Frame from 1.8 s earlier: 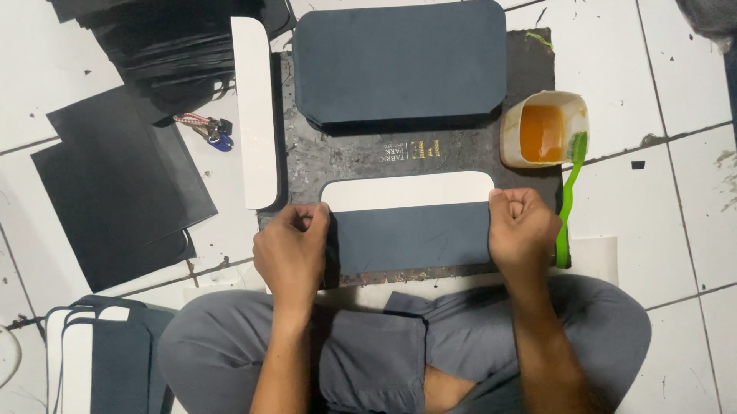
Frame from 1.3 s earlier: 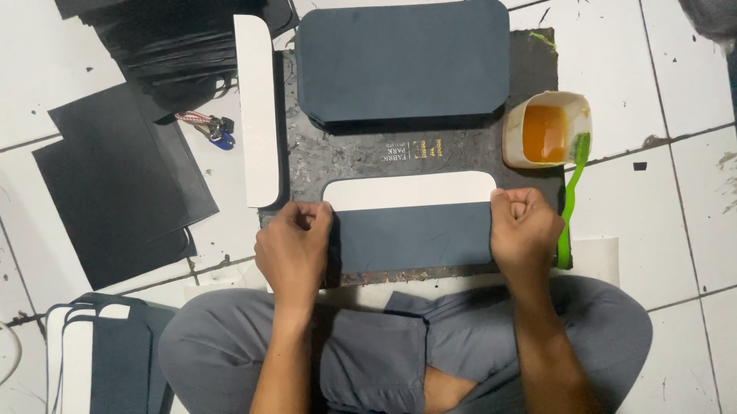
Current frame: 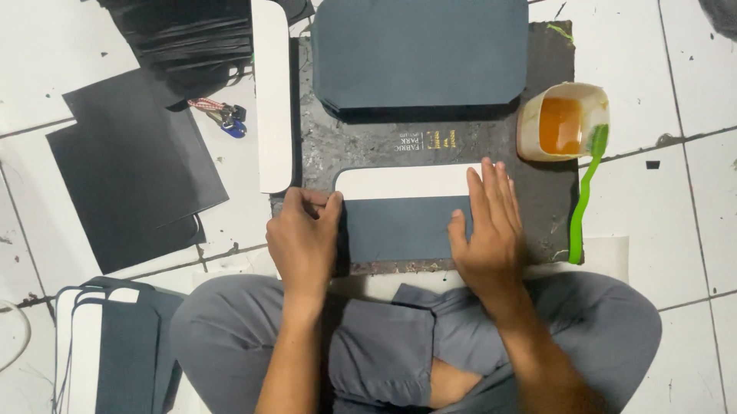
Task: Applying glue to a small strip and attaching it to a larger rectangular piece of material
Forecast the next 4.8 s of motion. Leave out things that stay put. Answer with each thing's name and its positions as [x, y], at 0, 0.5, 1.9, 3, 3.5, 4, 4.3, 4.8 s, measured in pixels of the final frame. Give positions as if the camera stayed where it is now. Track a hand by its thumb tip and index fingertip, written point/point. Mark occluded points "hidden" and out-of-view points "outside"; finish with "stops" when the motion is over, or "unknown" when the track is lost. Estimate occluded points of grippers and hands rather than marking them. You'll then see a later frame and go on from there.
dark blue panel with white strip: [415, 214] [423, 207] [413, 192] [420, 194] [417, 189] [421, 192] [422, 190] [420, 186]
left hand: [336, 200]/[323, 208] [328, 210]/[321, 202] [329, 195]/[321, 185] [328, 189]/[320, 172] [301, 178]/[313, 162] [317, 181]/[326, 171] [332, 185]/[334, 174] [334, 190]/[334, 174]
right hand: [459, 207]/[468, 168] [388, 222]/[394, 176] [464, 205]/[495, 170] [515, 193]/[530, 169] [537, 192]/[527, 167] [528, 189]/[529, 176] [519, 192]/[526, 175] [519, 194]/[528, 167]

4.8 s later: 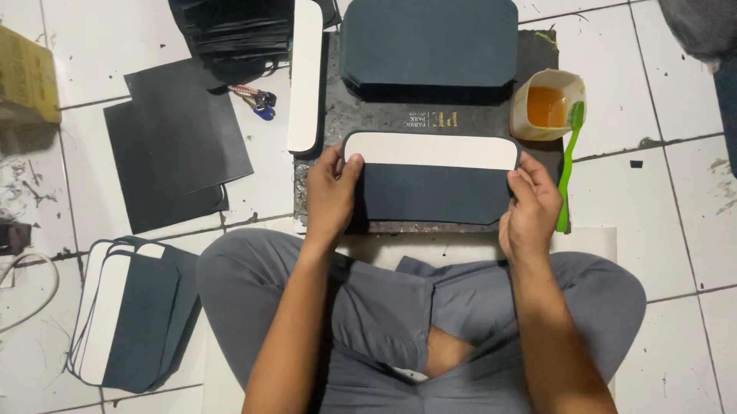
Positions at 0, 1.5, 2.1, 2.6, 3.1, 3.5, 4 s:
dark blue panel with white strip: [430, 177] [427, 175] [433, 173] [434, 175] [339, 215] [148, 306] [148, 306]
left hand: [362, 155]/[361, 146] [353, 157]/[345, 131] [344, 158]/[345, 136] [349, 159]/[348, 144] [236, 250]/[213, 230] [109, 374]/[76, 406] [181, 258]/[174, 243]
right hand: [513, 175]/[520, 153] [513, 170]/[511, 163] [513, 168]/[514, 152] [523, 173]/[517, 161] [460, 189]/[452, 166] [455, 196]/[448, 171] [466, 182]/[460, 168]

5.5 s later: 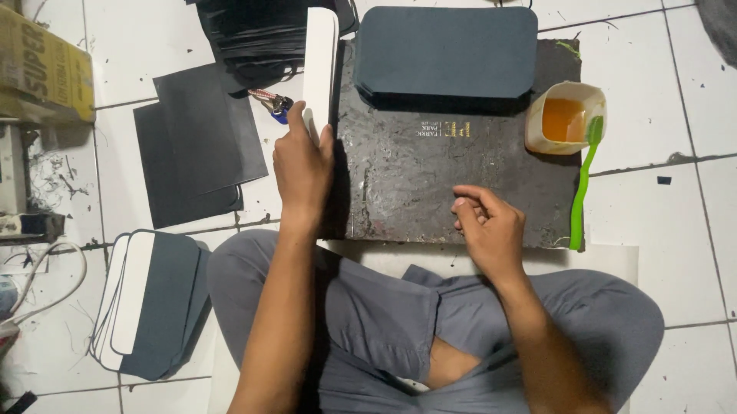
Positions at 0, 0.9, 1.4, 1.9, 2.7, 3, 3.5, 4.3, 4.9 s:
white strip with rounded corners: [319, 75] [391, 176] [444, 194] stops
green toothbrush: [584, 182] [584, 182] [584, 182] [592, 184] [654, 168] [622, 155] [648, 155] [689, 184] [692, 190]
left hand: [327, 131]/[302, 106] [407, 196]/[396, 185] [413, 208]/[415, 171] [417, 202]/[412, 175] [427, 205]/[421, 178] stops
right hand: [462, 203]/[457, 192] [478, 207]/[467, 198] [517, 183]/[530, 158] [579, 208]/[591, 195] [665, 182]/[674, 159] [650, 159]/[647, 148] [693, 155]/[699, 153] [709, 203]/[712, 188] [718, 219]/[713, 203]

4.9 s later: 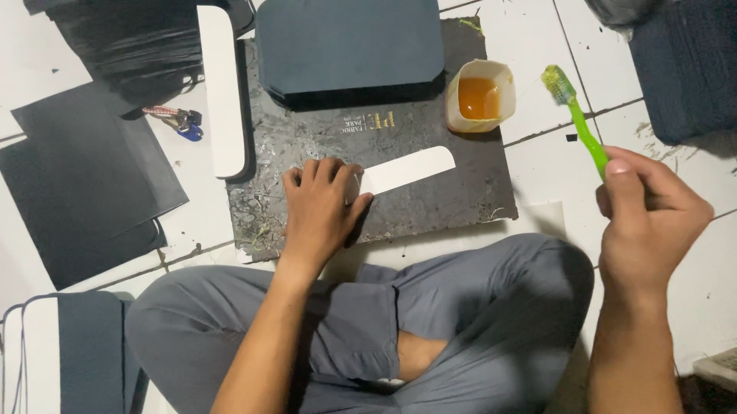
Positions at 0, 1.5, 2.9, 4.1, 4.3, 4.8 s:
green toothbrush: [590, 140] [429, 198] [371, 219] [399, 207] [381, 216] [478, 187]
left hand: [368, 194]/[356, 166] [359, 196]/[359, 169] [290, 204]/[297, 196] [297, 196]/[302, 198] stops
right hand: [614, 163]/[608, 150] [446, 224]/[442, 205] [402, 235]/[392, 221] [425, 230]/[419, 212] [409, 234]/[400, 219] [498, 208]/[494, 195]

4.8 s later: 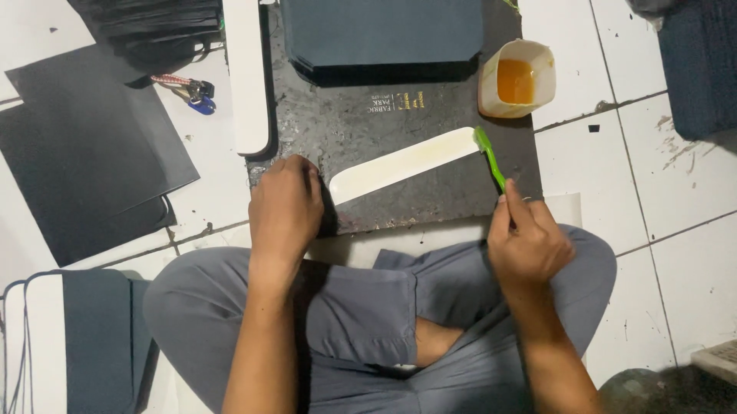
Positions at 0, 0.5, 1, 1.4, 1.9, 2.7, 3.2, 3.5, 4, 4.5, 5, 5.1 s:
green toothbrush: [497, 175] [455, 191] [456, 198] [420, 218] [432, 211] [474, 175] [488, 173] [566, 153] [529, 139] [523, 136] stops
right hand: [510, 197]/[508, 183] [466, 216]/[465, 199] [467, 228]/[465, 209] [442, 240]/[431, 222] [451, 234]/[446, 223] [484, 198]/[487, 182] [500, 196]/[498, 181] [564, 177]/[579, 157] [522, 164]/[534, 147] [474, 165]/[482, 134] [470, 176]/[482, 130] [472, 177]/[484, 129]

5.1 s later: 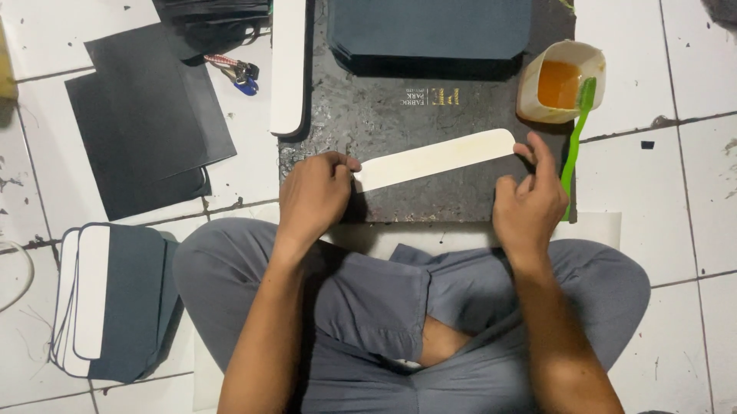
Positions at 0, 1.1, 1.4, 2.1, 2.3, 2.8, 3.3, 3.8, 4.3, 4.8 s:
left hand: [341, 171]/[356, 176] [340, 170]/[353, 174] [342, 168]/[352, 175] [348, 168]/[352, 178] [351, 170]/[357, 176] [345, 170]/[353, 165] [347, 170]/[346, 157] [349, 207]/[350, 153] [340, 195]/[346, 150] [334, 184]/[347, 149]
right hand: [513, 184]/[531, 134] [512, 184]/[546, 139] [509, 184]/[538, 140] stops

